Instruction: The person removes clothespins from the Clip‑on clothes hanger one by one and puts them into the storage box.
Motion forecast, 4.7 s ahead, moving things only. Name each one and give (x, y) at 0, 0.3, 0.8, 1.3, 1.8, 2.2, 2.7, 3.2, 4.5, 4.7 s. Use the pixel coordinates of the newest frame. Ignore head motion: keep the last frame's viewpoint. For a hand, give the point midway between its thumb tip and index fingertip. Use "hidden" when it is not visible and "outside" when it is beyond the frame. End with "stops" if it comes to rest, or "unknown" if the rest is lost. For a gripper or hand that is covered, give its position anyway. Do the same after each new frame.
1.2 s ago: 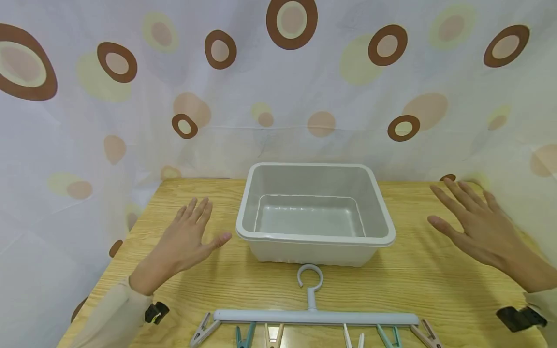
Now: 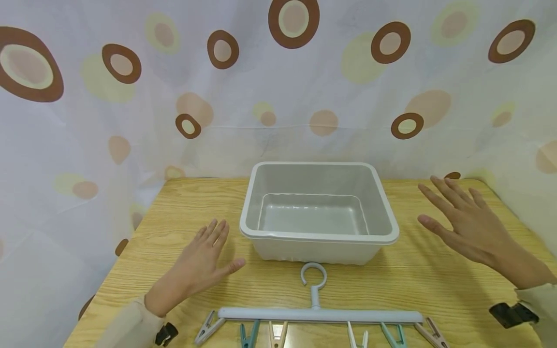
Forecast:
pale pink clothespin: (433, 334) (433, 334) (433, 334) (433, 334) (433, 334) (433, 334) (433, 334) (433, 334) (432, 337) (426, 346)
left hand: (243, 240) (247, 244) (254, 253) (262, 256) (267, 264) (275, 275) (286, 285) (304, 293) (310, 314) (304, 310)
right hand: (420, 201) (416, 201) (410, 201) (405, 200) (401, 200) (398, 200) unknown

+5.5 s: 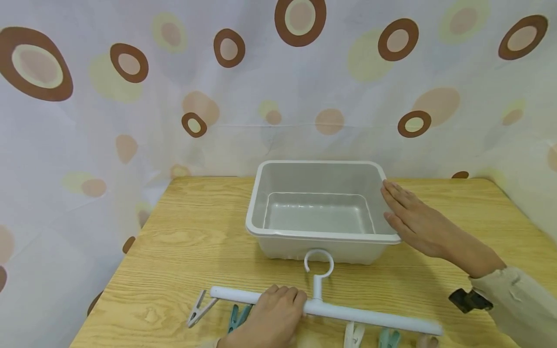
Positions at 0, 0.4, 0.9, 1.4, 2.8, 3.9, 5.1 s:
pale blue clip-on clothes hanger: (317, 307) (314, 304) (308, 306) (293, 259) (294, 176) (300, 177) (290, 183)
pale pink clothespin: (427, 342) (424, 338) (427, 317) (430, 289) (418, 201) (447, 203) (448, 198)
mint green clothespin: (389, 339) (383, 335) (390, 341) (382, 284) (369, 197) (378, 201) (364, 207)
left hand: (308, 304) (307, 297) (302, 297) (288, 251) (290, 177) (296, 183) (287, 184)
right hand: (385, 202) (385, 202) (385, 202) (390, 201) (409, 201) (442, 206) (439, 199)

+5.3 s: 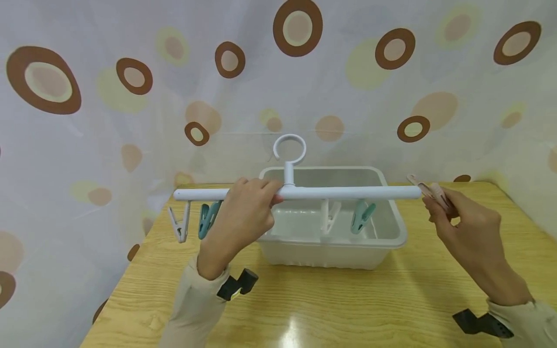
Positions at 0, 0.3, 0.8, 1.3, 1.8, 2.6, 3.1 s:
pale blue clip-on clothes hanger: (289, 192) (288, 206) (290, 222) (289, 224) (285, 224) (285, 228) (283, 229)
pale pink clothespin: (437, 195) (419, 187) (398, 180) (381, 169) (355, 162) (336, 138) (315, 164)
mint green clothespin: (362, 217) (359, 230) (362, 250) (361, 252) (359, 252) (360, 257) (359, 258)
left hand: (285, 195) (286, 207) (287, 221) (286, 222) (282, 222) (282, 225) (280, 226)
right hand: (427, 197) (414, 193) (400, 192) (383, 179) (358, 171) (341, 150) (321, 172)

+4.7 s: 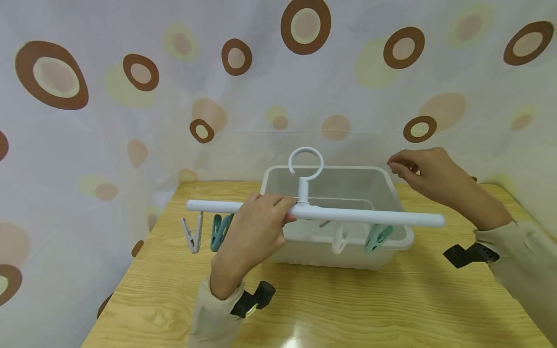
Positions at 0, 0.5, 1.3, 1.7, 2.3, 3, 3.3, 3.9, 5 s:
pale blue clip-on clothes hanger: (303, 211) (306, 209) (311, 209) (310, 212) (306, 214) (311, 219) (319, 222) (312, 214) (308, 215)
mint green clothespin: (377, 238) (379, 234) (386, 236) (384, 237) (402, 239) (411, 247) (417, 246) (420, 252) (453, 230)
left hand: (300, 210) (302, 210) (309, 210) (307, 210) (304, 213) (307, 221) (313, 223) (308, 215) (306, 215)
right hand: (391, 169) (415, 186) (406, 232) (387, 237) (396, 241) (403, 251) (408, 246) (416, 256) (446, 231)

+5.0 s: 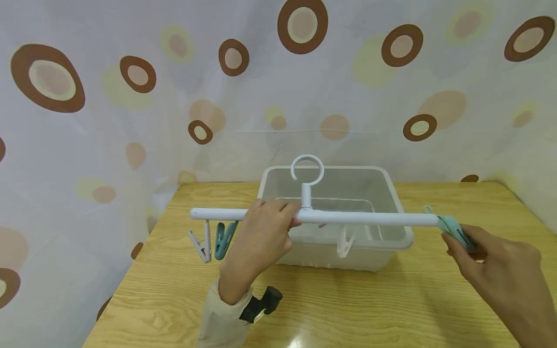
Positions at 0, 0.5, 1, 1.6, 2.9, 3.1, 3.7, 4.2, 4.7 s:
mint green clothespin: (453, 230) (452, 225) (450, 220) (448, 214) (428, 202) (424, 201) (413, 198) (403, 191) (394, 185)
right hand: (446, 231) (444, 228) (444, 223) (443, 217) (428, 209) (422, 208) (412, 201) (403, 194) (397, 190)

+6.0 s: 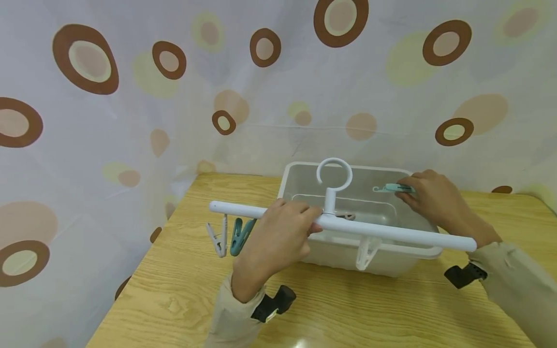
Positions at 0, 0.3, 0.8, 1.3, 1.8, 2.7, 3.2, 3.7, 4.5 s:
mint green clothespin: (397, 189) (397, 186) (358, 218) stops
right hand: (398, 192) (397, 187) (410, 188) (421, 192) (429, 192) (449, 206) (462, 224) unknown

